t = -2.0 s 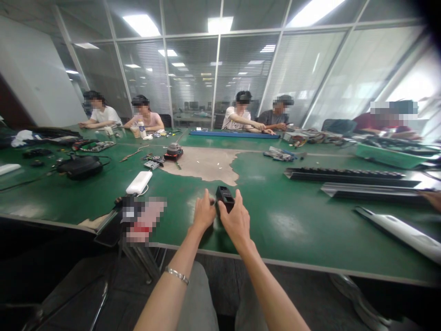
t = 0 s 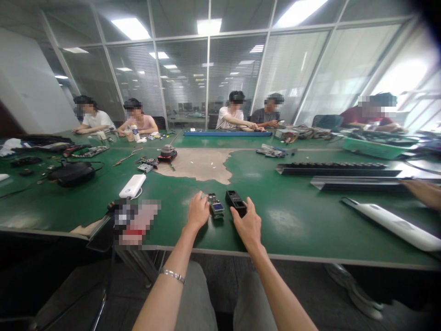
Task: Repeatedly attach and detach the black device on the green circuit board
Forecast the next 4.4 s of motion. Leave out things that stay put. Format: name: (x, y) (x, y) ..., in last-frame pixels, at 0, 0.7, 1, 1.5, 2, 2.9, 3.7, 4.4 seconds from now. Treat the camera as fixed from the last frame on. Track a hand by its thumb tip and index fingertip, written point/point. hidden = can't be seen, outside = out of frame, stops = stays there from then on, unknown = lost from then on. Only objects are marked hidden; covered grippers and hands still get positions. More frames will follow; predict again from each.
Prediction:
black plastic device casing: (236, 202) (236, 202) (236, 202) (219, 197) (215, 203) (224, 194) (240, 207) (239, 207)
right hand: (235, 208)/(249, 197) (234, 211)/(247, 199) (234, 208)/(247, 197) (218, 201)/(231, 190) (213, 210)/(226, 197) (222, 203)/(239, 190) (238, 213)/(254, 201) (237, 216)/(251, 202)

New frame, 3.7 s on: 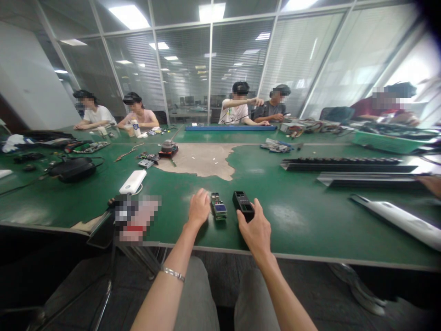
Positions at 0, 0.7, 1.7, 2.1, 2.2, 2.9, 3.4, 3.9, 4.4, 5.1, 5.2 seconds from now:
black plastic device casing: (243, 204) (242, 204) (241, 204) (224, 197) (222, 198) (219, 204) (220, 204) (219, 204) (227, 193) (245, 203) (244, 204)
right hand: (242, 211)/(258, 198) (240, 213)/(255, 199) (239, 211)/(256, 198) (223, 204)/(240, 189) (220, 203)/(237, 189) (217, 212)/(231, 197) (216, 212)/(230, 198) (216, 213)/(230, 199) (225, 203)/(245, 189) (243, 209)/(262, 197) (242, 210)/(260, 197)

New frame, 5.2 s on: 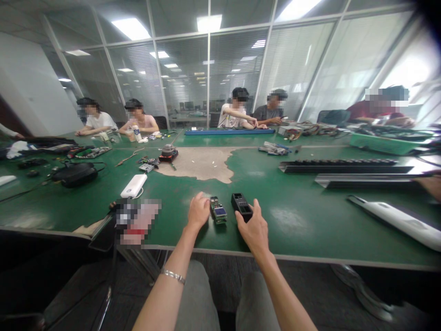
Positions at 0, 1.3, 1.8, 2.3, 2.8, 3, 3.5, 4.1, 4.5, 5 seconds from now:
black plastic device casing: (242, 206) (229, 200) (218, 203) (217, 208) (218, 208) (219, 209) (228, 198) (243, 206) stops
right hand: (239, 212)/(257, 199) (228, 206)/(247, 193) (215, 209)/(231, 193) (215, 217)/(229, 202) (215, 218)/(226, 206) (216, 217)/(223, 208) (227, 208)/(235, 198) (241, 213)/(250, 205) (238, 216)/(251, 206) (237, 215)/(250, 208)

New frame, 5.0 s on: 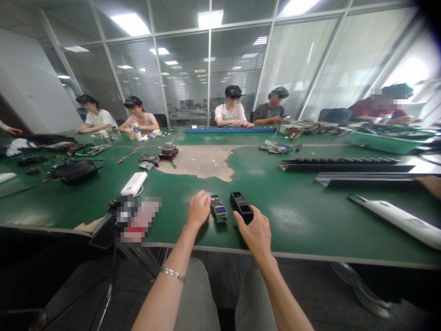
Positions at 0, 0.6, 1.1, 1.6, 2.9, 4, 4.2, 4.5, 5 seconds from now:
black plastic device casing: (241, 206) (232, 200) (220, 201) (217, 205) (223, 199) (242, 209) (243, 209) (243, 209) (231, 201)
left hand: (209, 198)/(211, 198) (209, 198)/(212, 199) (208, 198)/(211, 201) (206, 194)/(209, 193) (199, 193)/(205, 193) (204, 195)/(207, 194) stops
right hand: (238, 213)/(250, 206) (232, 209)/(239, 203) (219, 206)/(228, 200) (214, 214)/(228, 204) (222, 210)/(230, 201) (239, 217)/(255, 206) (239, 217)/(255, 209) (240, 217)/(254, 212) (231, 210)/(239, 208)

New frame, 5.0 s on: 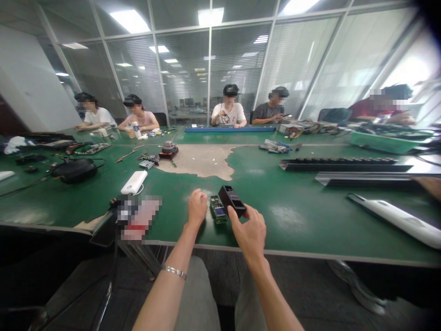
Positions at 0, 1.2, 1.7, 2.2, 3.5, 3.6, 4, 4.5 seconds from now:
black plastic device casing: (232, 200) (218, 208) (217, 207) (218, 203) (242, 208) (242, 208) (242, 208) (222, 204)
right hand: (232, 209)/(240, 207) (216, 220)/(228, 209) (213, 216)/(226, 208) (215, 211)/(223, 208) (237, 216)/(256, 208) (238, 215)/(256, 208) (240, 214)/(250, 211) (221, 211)/(229, 207)

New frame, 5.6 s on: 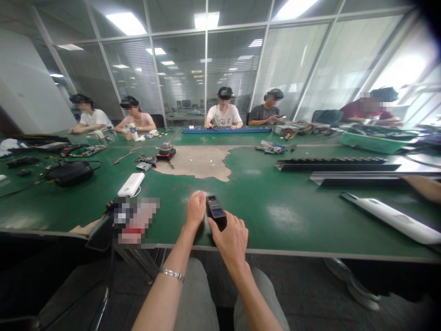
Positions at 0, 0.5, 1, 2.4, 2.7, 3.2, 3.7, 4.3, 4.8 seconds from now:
black plastic device casing: (216, 210) (217, 204) (238, 207) (229, 202) (219, 202) (216, 208) (216, 210) (222, 198) (241, 207)
left hand: (204, 193)/(208, 197) (201, 192)/(206, 193) (202, 193)/(206, 194) (198, 196)/(203, 192) (196, 194)/(202, 191) (198, 191)/(202, 190) (200, 191)/(204, 191) (197, 194)/(202, 191) (197, 195)/(204, 195)
right hand: (214, 219)/(223, 213) (216, 211)/(223, 207) (237, 213)/(245, 210) (232, 210)/(239, 208) (219, 210)/(227, 207) (215, 216)/(223, 212) (212, 219)/(225, 210) (222, 208)/(230, 203) (239, 214)/(248, 209)

